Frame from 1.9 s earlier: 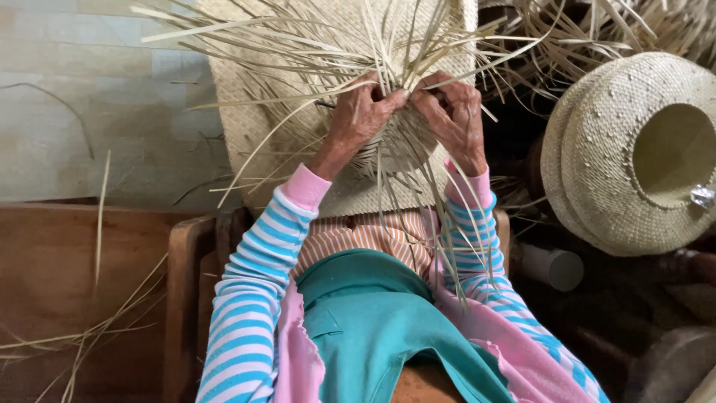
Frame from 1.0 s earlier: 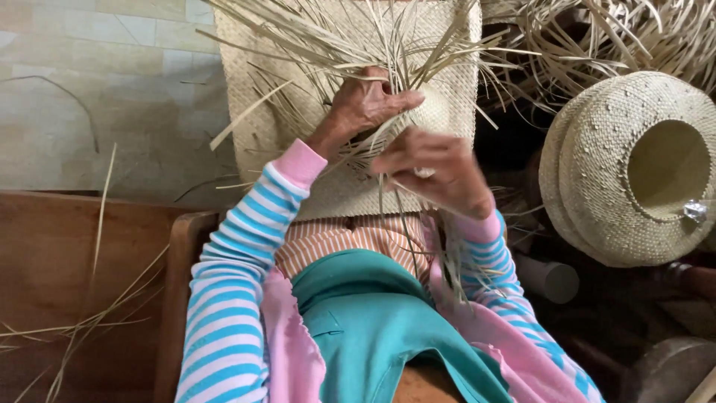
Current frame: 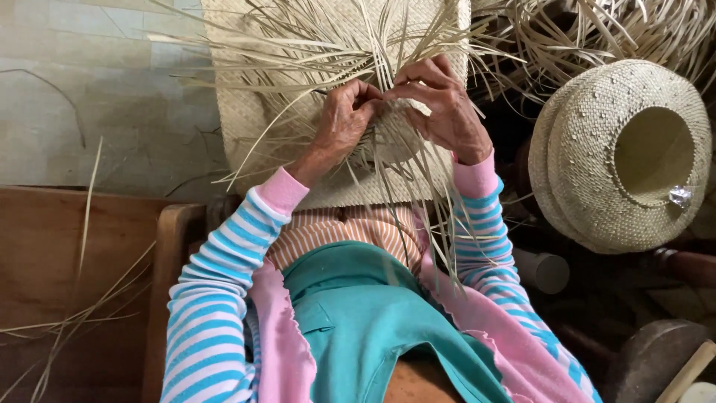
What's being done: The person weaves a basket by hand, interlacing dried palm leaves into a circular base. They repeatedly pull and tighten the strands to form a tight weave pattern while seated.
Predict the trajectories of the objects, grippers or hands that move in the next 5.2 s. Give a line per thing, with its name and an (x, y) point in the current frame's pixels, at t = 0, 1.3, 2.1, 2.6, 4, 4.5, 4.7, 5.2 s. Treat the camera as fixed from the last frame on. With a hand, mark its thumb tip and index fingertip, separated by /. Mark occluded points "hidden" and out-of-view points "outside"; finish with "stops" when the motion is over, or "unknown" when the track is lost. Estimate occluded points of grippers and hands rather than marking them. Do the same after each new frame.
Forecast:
left hand: (381, 104)/(381, 101) (391, 103)/(382, 95) (384, 90)/(383, 90) (393, 88)/(382, 77) (395, 92)/(388, 76) (390, 89)/(388, 80) (392, 92)/(382, 80) (392, 90)/(380, 87)
right hand: (389, 113)/(386, 92) (395, 77)/(394, 85) (389, 103)/(393, 104) (393, 70)/(396, 69) (409, 60)/(400, 68) (394, 65)/(394, 67) (398, 65)/(396, 70) (432, 80)/(433, 88)

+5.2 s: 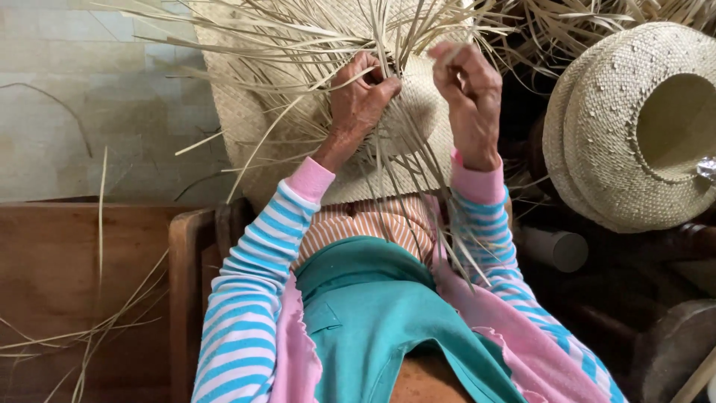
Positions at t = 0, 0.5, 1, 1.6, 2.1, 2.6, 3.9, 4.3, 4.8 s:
left hand: (395, 81)/(382, 79) (402, 76)/(382, 82) (405, 77)/(388, 87) (399, 82)/(387, 84) (389, 90)/(377, 97) (393, 90)/(389, 86) (388, 94)/(390, 88) (390, 85)/(388, 79) (384, 84)/(383, 76)
right hand: (437, 70)/(439, 78) (434, 70)/(429, 77) (428, 60)/(429, 67) (431, 66)/(420, 45) (422, 70)/(410, 60) (435, 93)/(422, 61) (400, 72)/(399, 75) (410, 96)/(400, 95) (399, 58)/(406, 63)

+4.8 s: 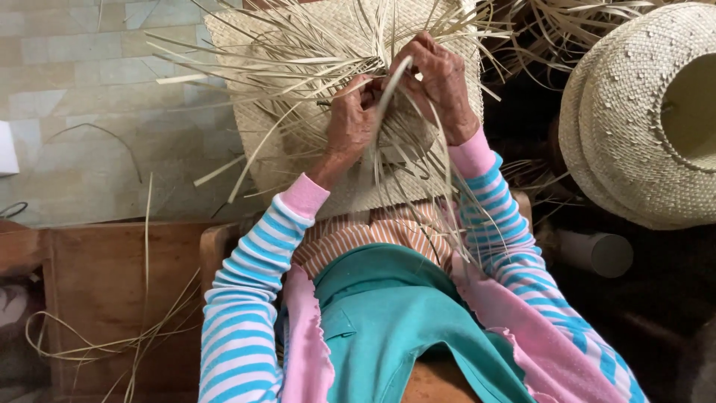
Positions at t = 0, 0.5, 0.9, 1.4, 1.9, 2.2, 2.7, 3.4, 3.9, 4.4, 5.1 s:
partly woven palm-leaf basket with loose strands: (392, 118) (392, 117) (392, 116) (395, 113) (394, 116) (391, 114) (389, 112) (388, 94) (393, 88) (383, 92) (390, 84)
left hand: (382, 91)/(381, 85) (386, 90)/(387, 87) (388, 88)/(381, 78) (393, 91)/(390, 76) (390, 84)/(383, 74) (396, 86)/(387, 73) (395, 87)/(386, 72) (394, 80)/(389, 67) (389, 86)/(380, 71) (359, 75)/(357, 70) (376, 190)/(393, 149)
right hand: (389, 66)/(395, 70) (394, 76)/(398, 80) (399, 74)/(400, 82) (398, 68)/(400, 71) (407, 84)/(401, 92) (398, 63)/(398, 69) (394, 65)/(397, 67) (416, 64)/(411, 67) (399, 44)/(403, 60) (404, 95)/(393, 94) (403, 129)/(391, 116)

